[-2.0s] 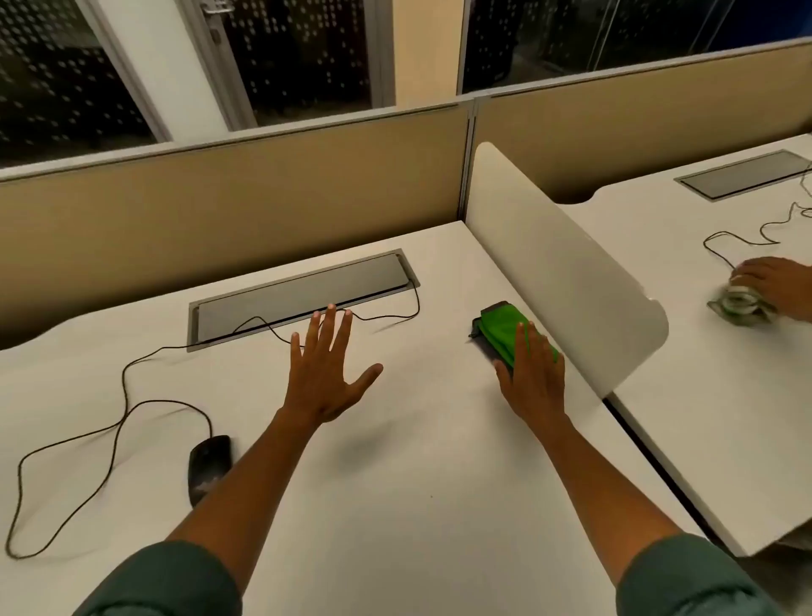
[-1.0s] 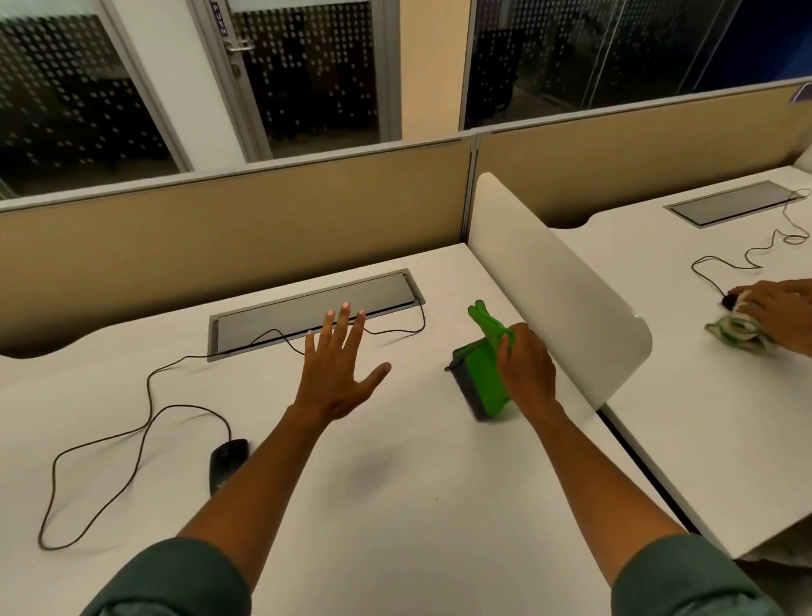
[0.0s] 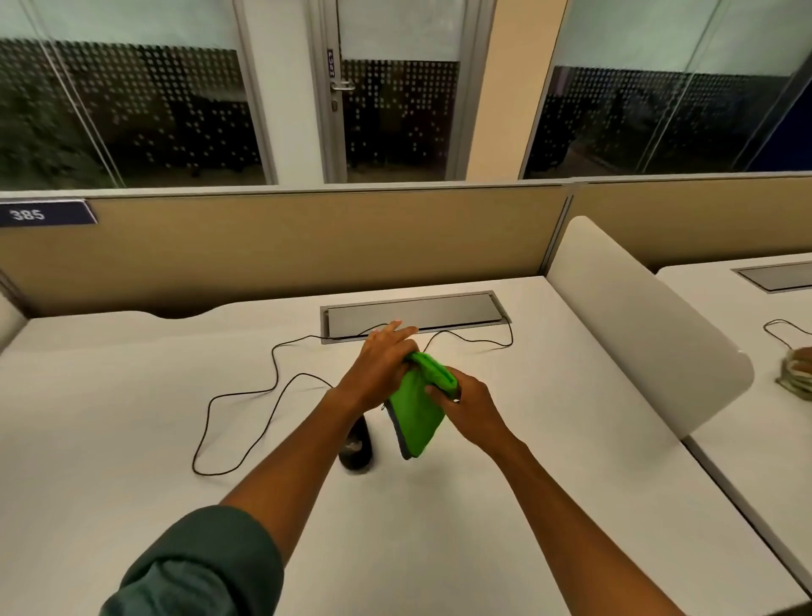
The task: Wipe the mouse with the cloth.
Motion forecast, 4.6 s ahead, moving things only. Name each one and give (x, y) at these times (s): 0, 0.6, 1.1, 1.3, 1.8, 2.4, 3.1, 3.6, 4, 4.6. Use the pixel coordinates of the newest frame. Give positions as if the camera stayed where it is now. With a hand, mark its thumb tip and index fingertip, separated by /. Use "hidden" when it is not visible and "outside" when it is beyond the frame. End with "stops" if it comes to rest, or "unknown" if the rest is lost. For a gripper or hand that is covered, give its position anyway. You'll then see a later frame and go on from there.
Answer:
green cloth with grey trim: (417, 403) (432, 371) (383, 430) (382, 434) (386, 445) (390, 446) (406, 444) (411, 428) (399, 444) (390, 430)
left hand: (414, 360)/(416, 354) (354, 443)/(340, 389) (355, 477)/(327, 408) (358, 465)/(330, 409) (342, 450)/(334, 412) (357, 466)/(334, 412) stops
right hand: (426, 386)/(427, 369) (433, 361)/(425, 353) (360, 451)/(356, 422) (339, 470)/(342, 430) (333, 452)/(338, 414) (361, 474)/(346, 451) (384, 474)/(367, 456) (387, 450)/(369, 420) (376, 478)/(351, 452) (349, 455)/(334, 438)

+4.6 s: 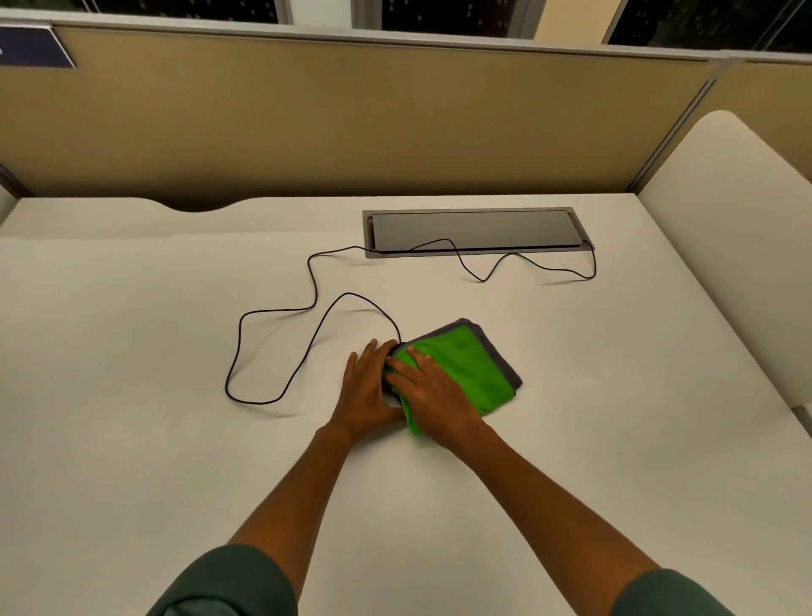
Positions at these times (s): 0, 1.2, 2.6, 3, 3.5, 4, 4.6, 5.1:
green cloth with grey trim: (457, 371) (476, 352) (454, 353) (450, 366) (461, 370) (468, 371) (479, 356) (453, 353)
right hand: (407, 394)/(389, 373) (456, 379)/(428, 344) (402, 363)/(389, 341) (426, 406)/(399, 391) (444, 428)/(421, 413) (455, 421)/(433, 410) (465, 398)/(443, 380) (427, 395)/(411, 375)

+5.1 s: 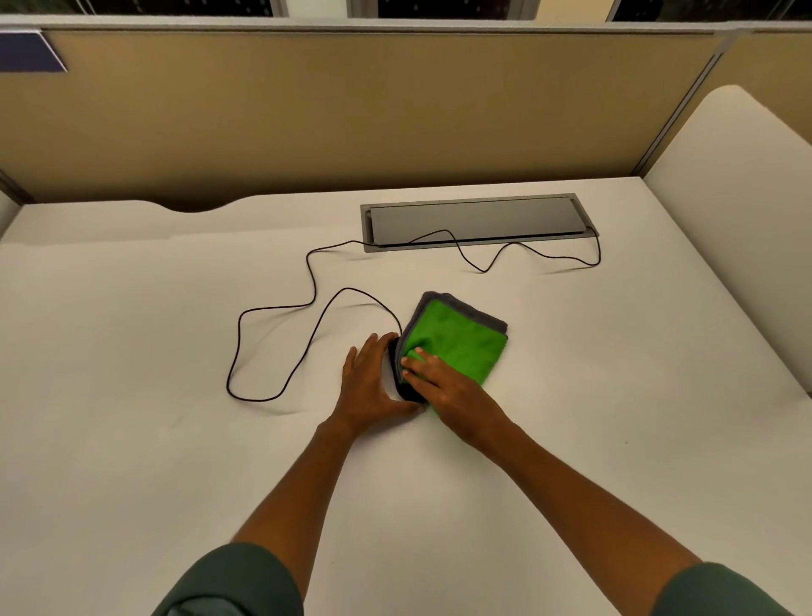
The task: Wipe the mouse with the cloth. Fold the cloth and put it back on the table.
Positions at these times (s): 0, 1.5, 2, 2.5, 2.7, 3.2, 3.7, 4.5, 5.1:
green cloth with grey trim: (453, 345) (442, 351) (442, 352) (439, 352) (436, 353) (439, 338) (491, 320) (513, 361) (574, 378)
left hand: (425, 402)/(394, 336) (393, 366)/(393, 335) (399, 369)/(394, 335) (407, 382)/(397, 333) (409, 383)/(398, 332) (408, 380)/(393, 335) (401, 364)/(373, 328) (492, 352)/(488, 348) (541, 367)/(542, 352)
right hand: (428, 388)/(410, 369) (408, 403)/(418, 381) (400, 394)/(417, 396) (428, 408)/(439, 417) (440, 409)/(446, 415) (456, 381)/(456, 381) (493, 331)/(518, 322) (577, 288)/(525, 321) (611, 386)/(609, 362)

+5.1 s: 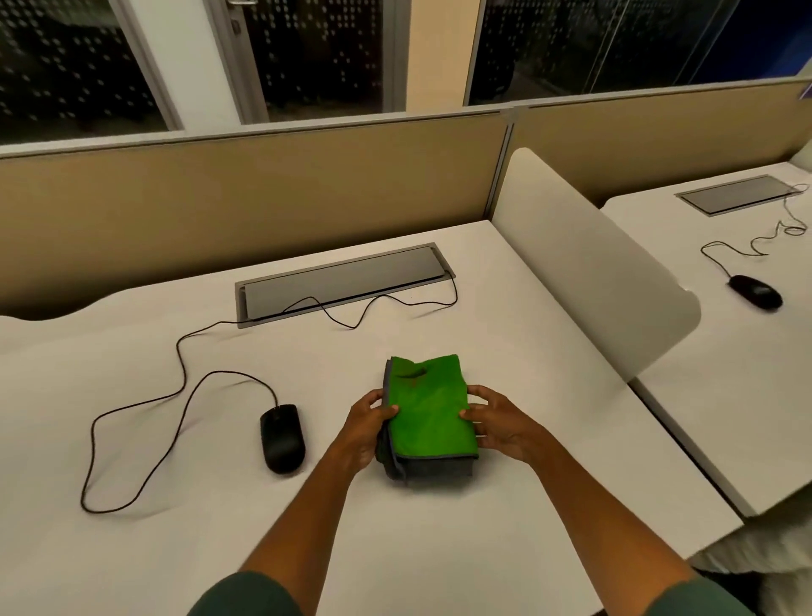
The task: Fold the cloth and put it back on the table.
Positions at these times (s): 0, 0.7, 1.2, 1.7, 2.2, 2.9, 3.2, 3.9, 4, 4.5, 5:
green cloth with grey trim: (429, 414) (450, 415) (450, 418) (448, 415) (448, 415) (451, 400) (451, 404) (450, 402) (450, 401) (449, 403) (442, 404)
left hand: (399, 410)/(400, 396) (399, 402)/(420, 392) (457, 449)/(449, 378) (444, 438)/(437, 391) (423, 409)/(412, 392) (428, 398)/(419, 383) (428, 395)/(406, 371) (423, 389)/(416, 371) (427, 382)/(418, 358) (441, 406)/(439, 373) (415, 382)/(409, 347)
right hand: (459, 415)/(456, 394) (500, 390)/(485, 392) (448, 446)/(452, 389) (473, 438)/(465, 398) (477, 408)/(487, 393) (490, 391)/(485, 375) (481, 392)/(487, 402) (491, 396)/(491, 385) (477, 382)/(482, 360) (450, 402)/(457, 373) (454, 388)/(462, 354)

